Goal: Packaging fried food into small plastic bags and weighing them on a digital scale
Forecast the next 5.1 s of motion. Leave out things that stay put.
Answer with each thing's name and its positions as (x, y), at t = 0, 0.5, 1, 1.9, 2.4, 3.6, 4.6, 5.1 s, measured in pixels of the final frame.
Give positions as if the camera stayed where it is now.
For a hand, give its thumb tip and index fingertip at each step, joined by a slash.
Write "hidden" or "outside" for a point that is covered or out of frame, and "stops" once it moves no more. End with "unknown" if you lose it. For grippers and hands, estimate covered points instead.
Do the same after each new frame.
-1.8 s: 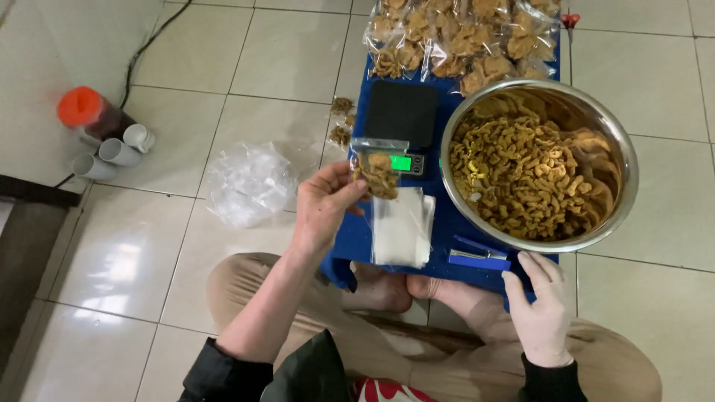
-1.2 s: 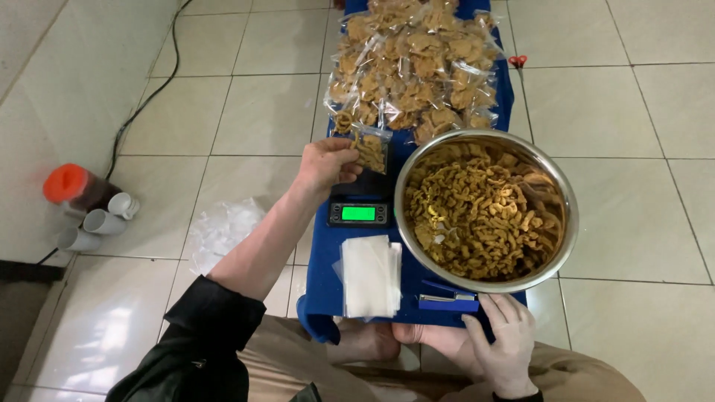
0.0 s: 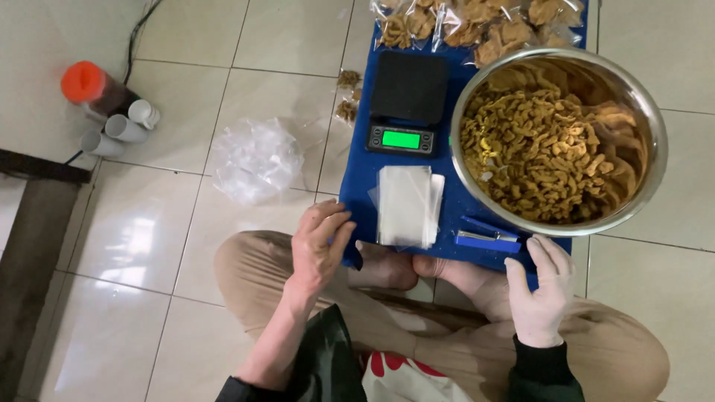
small clear plastic bag: hidden (408, 198) (406, 212) (427, 250) (435, 240) (427, 264) (419, 255) (410, 252)
left hand: (352, 226)/(349, 217) (414, 250)/(418, 222) (396, 214)/(397, 212) (432, 281)/(430, 238) (414, 252)/(421, 254) (440, 287)/(425, 285) (413, 249)/(420, 240) (400, 243)/(400, 237)
right hand: (510, 262)/(528, 241) (445, 260)/(452, 242) (417, 269)/(417, 254) (454, 244)/(451, 235) (478, 243)/(475, 231) (433, 287)/(433, 276) (462, 267)/(485, 235) (503, 152)/(510, 137)

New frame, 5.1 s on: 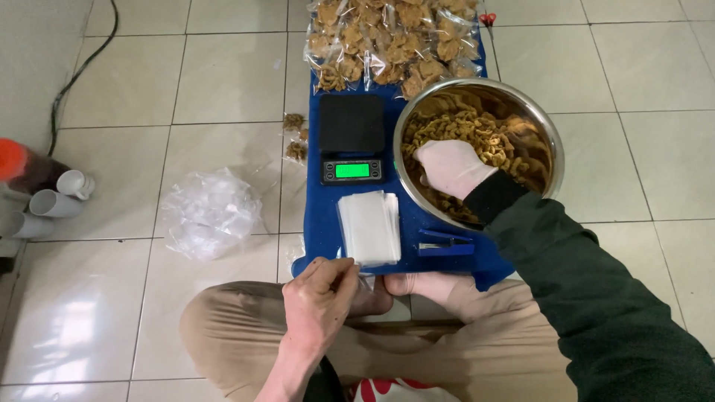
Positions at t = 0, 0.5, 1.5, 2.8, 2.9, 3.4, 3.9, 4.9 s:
small clear plastic bag: (363, 277) (364, 256) (389, 225) (398, 245) (399, 245) (386, 242) stops
small fried snack piece: hidden (449, 164) (404, 212) hidden hidden hidden hidden hidden
left hand: (352, 270)/(352, 264) (356, 246)/(353, 244) (384, 207)/(381, 202) (389, 241)/(392, 220) (388, 237)/(395, 229) (369, 232)/(375, 229) (369, 227)/(374, 225) (376, 217)/(385, 211)
right hand: (428, 177)/(431, 163) (442, 179)/(439, 166) (414, 222)/(401, 204) (411, 230)/(399, 229) (410, 232)/(399, 227) (435, 164)/(418, 164) (435, 172)/(432, 167) (416, 232)/(388, 235)

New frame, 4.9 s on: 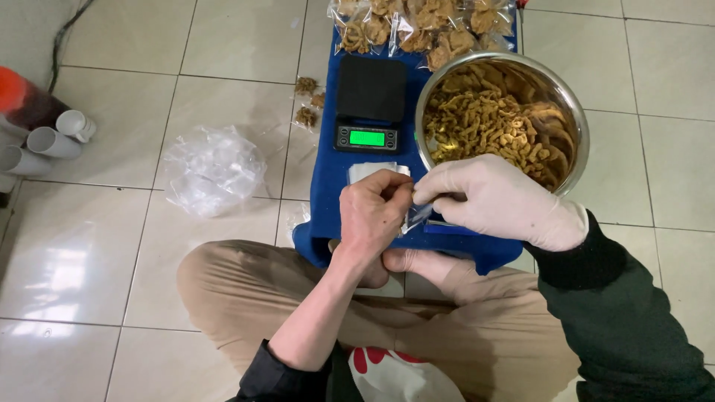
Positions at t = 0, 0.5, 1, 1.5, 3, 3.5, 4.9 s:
small clear plastic bag: (414, 214) (414, 209) (415, 211) (421, 211) (432, 207) (442, 183) (431, 205)
left hand: (403, 187)/(412, 183) (401, 190)/(410, 187) (399, 194)/(408, 189) (406, 193)/(416, 190) (426, 176)/(434, 176) (451, 187)/(434, 141) (443, 224)/(440, 197)
right hand: (444, 205)/(415, 205) (445, 191)/(421, 191) (463, 150)/(455, 152) (468, 167)/(456, 173) (461, 182)/(437, 176) (452, 190)/(459, 200) (459, 169)/(465, 164)

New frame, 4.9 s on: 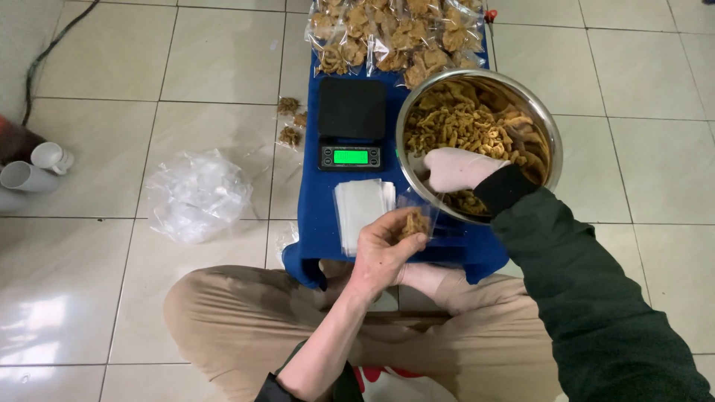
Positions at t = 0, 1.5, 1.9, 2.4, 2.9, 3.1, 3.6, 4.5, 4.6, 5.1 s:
small clear plastic bag: (414, 220) (421, 217) (423, 215) (397, 215) (397, 216) (404, 213) (415, 220) (403, 224) (398, 223) (405, 219)
left hand: (427, 237)/(422, 212) (437, 236)/(429, 204) (439, 239)/(430, 206) (412, 235)/(406, 212) (409, 233)/(404, 212) (416, 234)/(412, 215) (430, 242)/(425, 214) (408, 245)/(407, 222) stops
right hand: (438, 183)/(444, 178) (470, 178)/(454, 152) (456, 185)/(432, 179) (451, 182)/(445, 179) (453, 173)/(452, 168) (470, 168)/(467, 156) (444, 206)/(426, 202) (440, 168)/(433, 166) (438, 172)/(437, 172) (444, 167)/(447, 164)

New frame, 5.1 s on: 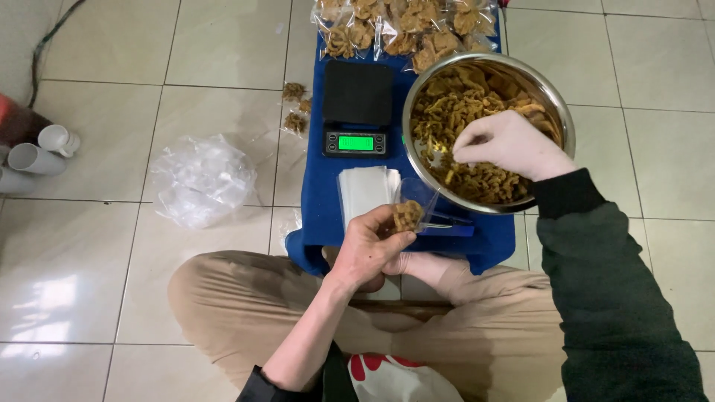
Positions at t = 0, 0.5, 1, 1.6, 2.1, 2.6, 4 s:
small clear plastic bag: (411, 212) (422, 218) (430, 226) (419, 222) (424, 224) (427, 237) (370, 91)
long fried snack strip: (451, 168) (436, 195) (423, 205) hidden hidden hidden hidden
left hand: (414, 238)/(413, 217) (421, 245)/(427, 218) (423, 252)/(432, 227) (424, 248)/(431, 217) (422, 247)/(430, 220) (420, 228)/(425, 221) (342, 76)/(337, 77)
right hand: (453, 159)/(457, 157) (455, 187)/(455, 178) (442, 208)/(439, 207) (445, 234)/(433, 222) (465, 229)/(449, 199) (446, 234)/(439, 228) (486, 233)/(505, 214)

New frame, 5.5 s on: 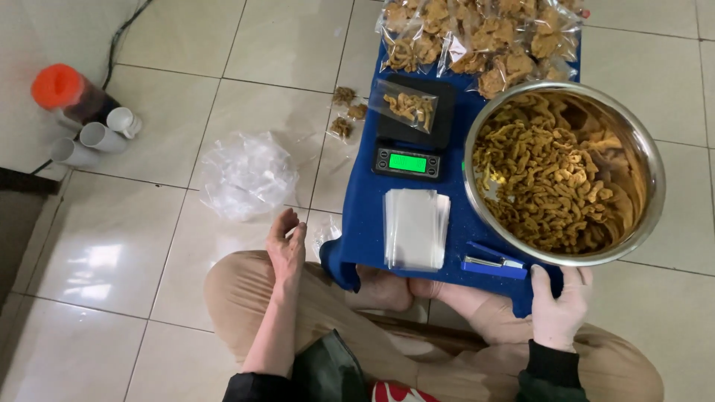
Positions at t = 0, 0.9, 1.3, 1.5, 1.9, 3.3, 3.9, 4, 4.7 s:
small clear plastic bag: (407, 107) (407, 107) (406, 112) (404, 117) (374, 122) (415, 298) (469, 300) (486, 297) (470, 270)
left hand: (302, 225)/(291, 211) (356, 107)/(351, 95) (372, 115)/(372, 109) (372, 118)/(372, 119) (370, 140)/(375, 138) (421, 321)/(425, 295) (465, 313)/(470, 287) (481, 312)/(483, 294) (481, 292)/(479, 267)
right hand: (537, 272)/(558, 253) (536, 273)/(555, 256) (537, 277)/(555, 260) (534, 277)/(555, 260) (542, 314)/(549, 305) (498, 203)/(477, 193) (483, 218)/(479, 218) (478, 219)/(471, 219) (492, 235)/(477, 228)

